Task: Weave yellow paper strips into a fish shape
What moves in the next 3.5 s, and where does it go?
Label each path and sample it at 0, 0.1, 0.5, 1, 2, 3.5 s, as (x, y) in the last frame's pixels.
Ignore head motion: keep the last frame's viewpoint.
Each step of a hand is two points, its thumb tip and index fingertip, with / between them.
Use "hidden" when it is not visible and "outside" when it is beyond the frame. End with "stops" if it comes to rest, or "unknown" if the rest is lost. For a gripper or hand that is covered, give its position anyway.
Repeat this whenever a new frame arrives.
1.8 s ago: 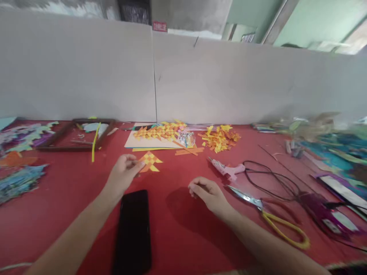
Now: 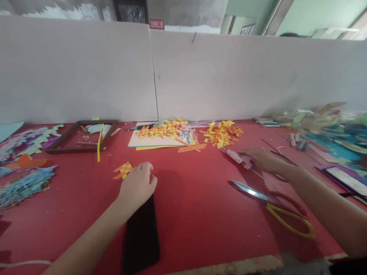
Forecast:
bunch of orange paper strips: (192, 147) (192, 147) (188, 147) (193, 152) (202, 148) (202, 148)
left hand: (149, 176)/(150, 173) (155, 177)/(156, 174) (174, 162)/(175, 161) (159, 151)/(160, 149) (164, 152)/(165, 149) (159, 136)/(161, 136)

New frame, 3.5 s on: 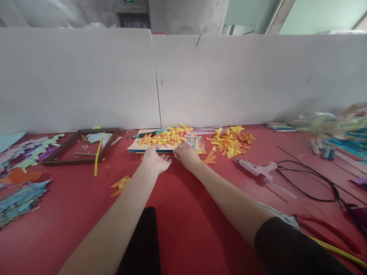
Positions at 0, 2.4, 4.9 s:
left hand: (161, 145)/(164, 145) (154, 145)/(156, 148) unknown

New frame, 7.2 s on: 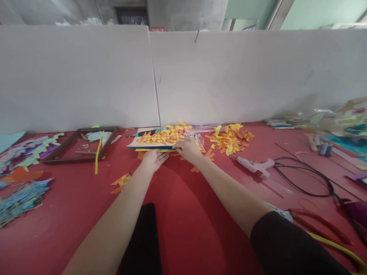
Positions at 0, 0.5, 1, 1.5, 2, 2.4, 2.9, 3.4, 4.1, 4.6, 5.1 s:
yellow paper sheet: (144, 150) (143, 150) (142, 149) (140, 149) (106, 143) (81, 144) (157, 128) (90, 123) (87, 123) (175, 156) (192, 200)
orange paper sheet: hidden hidden hidden (168, 154) (157, 137) (155, 116) (122, 106) (133, 105) (146, 107) (249, 174) hidden
right hand: (176, 147)/(172, 148) (174, 147)/(172, 150) (177, 146)/(175, 147) (178, 147)/(174, 147) (177, 150)/(175, 150) (172, 157)/(169, 152) (171, 153)/(170, 154) (172, 144)/(169, 144) (169, 147)/(166, 149) (220, 143)/(216, 145) (224, 178)/(213, 174)

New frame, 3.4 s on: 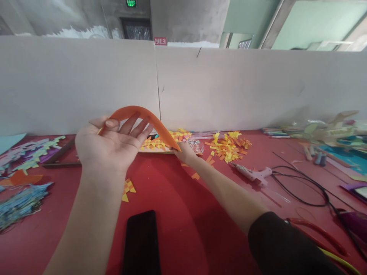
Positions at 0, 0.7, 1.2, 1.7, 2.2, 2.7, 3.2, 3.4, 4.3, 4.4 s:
yellow paper sheet: (101, 131) (101, 132) (179, 163) (194, 208) (202, 246) (200, 213) (210, 235) (212, 235) (226, 234) (225, 234)
orange paper sheet: (140, 114) (153, 118) (253, 189) hidden hidden hidden outside (212, 239) stops
left hand: (112, 118)/(107, 129) (115, 119)/(106, 131) (185, 184)/(179, 206) (160, 171)/(165, 179) (191, 201)/(179, 182) (176, 194)/(170, 187) (173, 204)/(166, 185) (188, 226)/(178, 198) (194, 247)/(184, 204) (193, 245)/(184, 204)
right hand: (173, 150)/(170, 150) (171, 154)/(167, 155) (221, 151)/(216, 153) (225, 186)/(214, 181) (207, 179)/(201, 173) (219, 188)/(215, 181) (225, 194)/(229, 194) (225, 195)/(231, 200) (234, 184)/(244, 199) (238, 181)/(240, 197)

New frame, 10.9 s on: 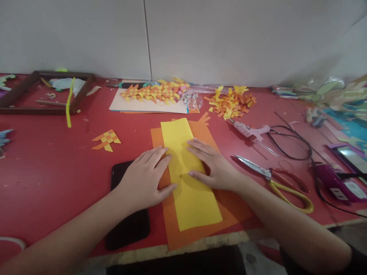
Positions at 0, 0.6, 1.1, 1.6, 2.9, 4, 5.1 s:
left hand: (174, 183)/(169, 156) (175, 182)/(171, 157) (178, 169)/(171, 157) (190, 178)/(179, 145) (187, 175)/(180, 146) (186, 173)/(188, 151) (186, 174)/(189, 152)
right hand: (189, 173)/(184, 148) (189, 174)/(183, 148) (189, 174)/(185, 149) (190, 176)/(187, 152) (186, 135)/(184, 117) (218, 208)/(203, 184) (193, 140)/(190, 119)

